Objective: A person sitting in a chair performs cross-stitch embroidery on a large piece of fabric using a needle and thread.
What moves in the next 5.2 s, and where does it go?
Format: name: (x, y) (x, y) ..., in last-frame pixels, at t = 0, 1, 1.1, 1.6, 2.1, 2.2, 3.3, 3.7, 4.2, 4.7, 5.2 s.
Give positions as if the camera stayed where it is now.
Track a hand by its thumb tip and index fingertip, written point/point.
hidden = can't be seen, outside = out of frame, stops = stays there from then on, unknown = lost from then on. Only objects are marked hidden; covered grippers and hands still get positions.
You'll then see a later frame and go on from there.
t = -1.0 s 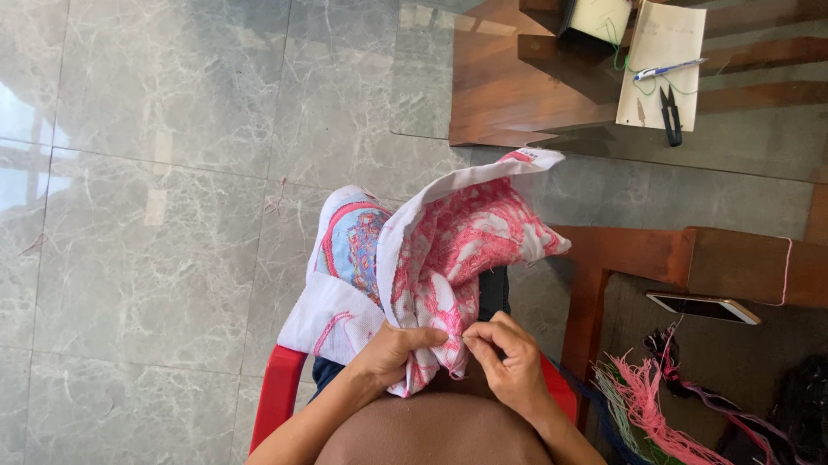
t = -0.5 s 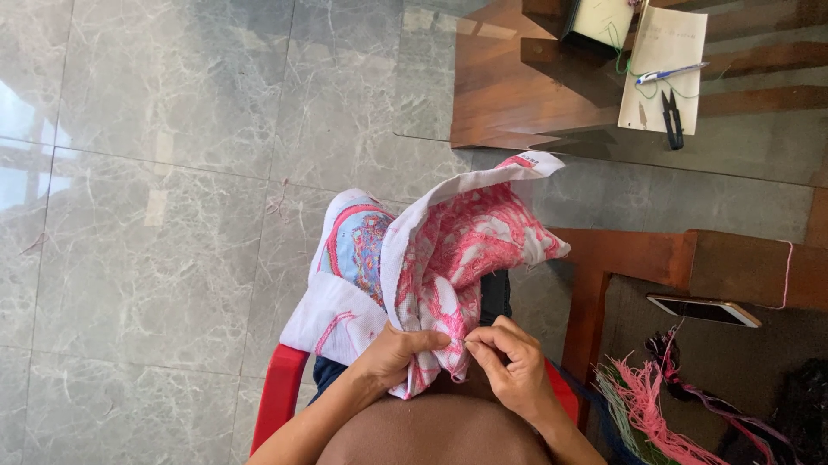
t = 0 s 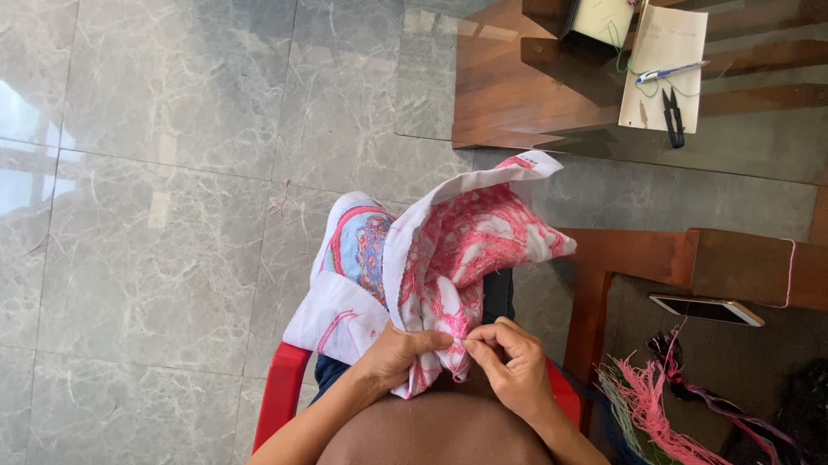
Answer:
needle with pink thread: (461, 340) (467, 323) (478, 321) (466, 328) (463, 328) (462, 328) (466, 332) (497, 352) (498, 377) (475, 309) (469, 279)
left hand: (453, 342)/(450, 316) (456, 348)/(451, 314) (454, 345)/(449, 310) (452, 345)/(449, 312) (451, 345)/(451, 310) (450, 344)/(451, 311) (457, 343)/(456, 316) (451, 337)/(450, 309) (486, 380)/(500, 360) (464, 299)/(466, 313) (465, 272)/(454, 281)
right hand: (468, 342)/(469, 346) (474, 324)/(470, 323) (485, 315)/(482, 315) (472, 329)/(470, 328) (467, 329)/(465, 324) (466, 329)/(463, 323) (476, 337)/(471, 334) (503, 360)/(502, 349) (509, 385)/(534, 402) (594, 216)/(574, 221) (670, 129)/(670, 117)

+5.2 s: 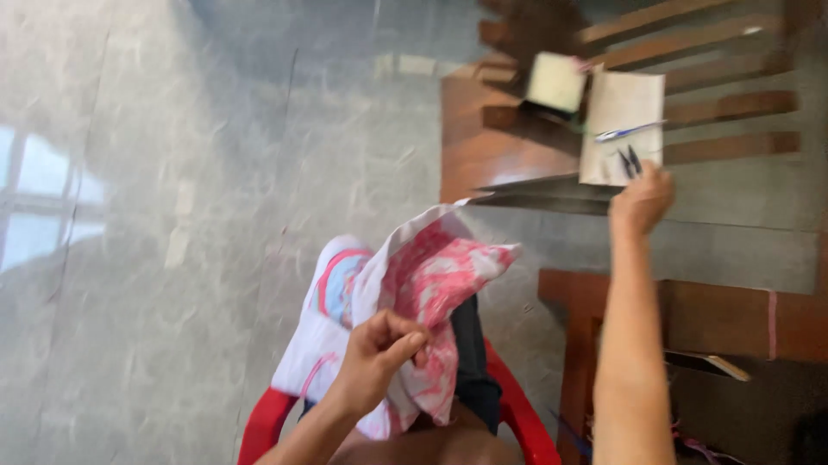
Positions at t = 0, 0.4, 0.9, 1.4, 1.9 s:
black thread snips: (633, 168) (524, 300) (460, 372) (656, 168) (673, 157)
needle with pink thread: (426, 342) (435, 346) (443, 348) (509, 185) (569, 138)
left hand: (422, 335)/(411, 344) (432, 343)/(419, 345) (440, 345)/(427, 348) (506, 173)/(497, 179) (565, 134)/(555, 135)
right hand: (640, 176)/(639, 165) (541, 305)/(527, 299) (458, 372)/(452, 360) (646, 171)/(661, 163) (577, 136)/(571, 134)

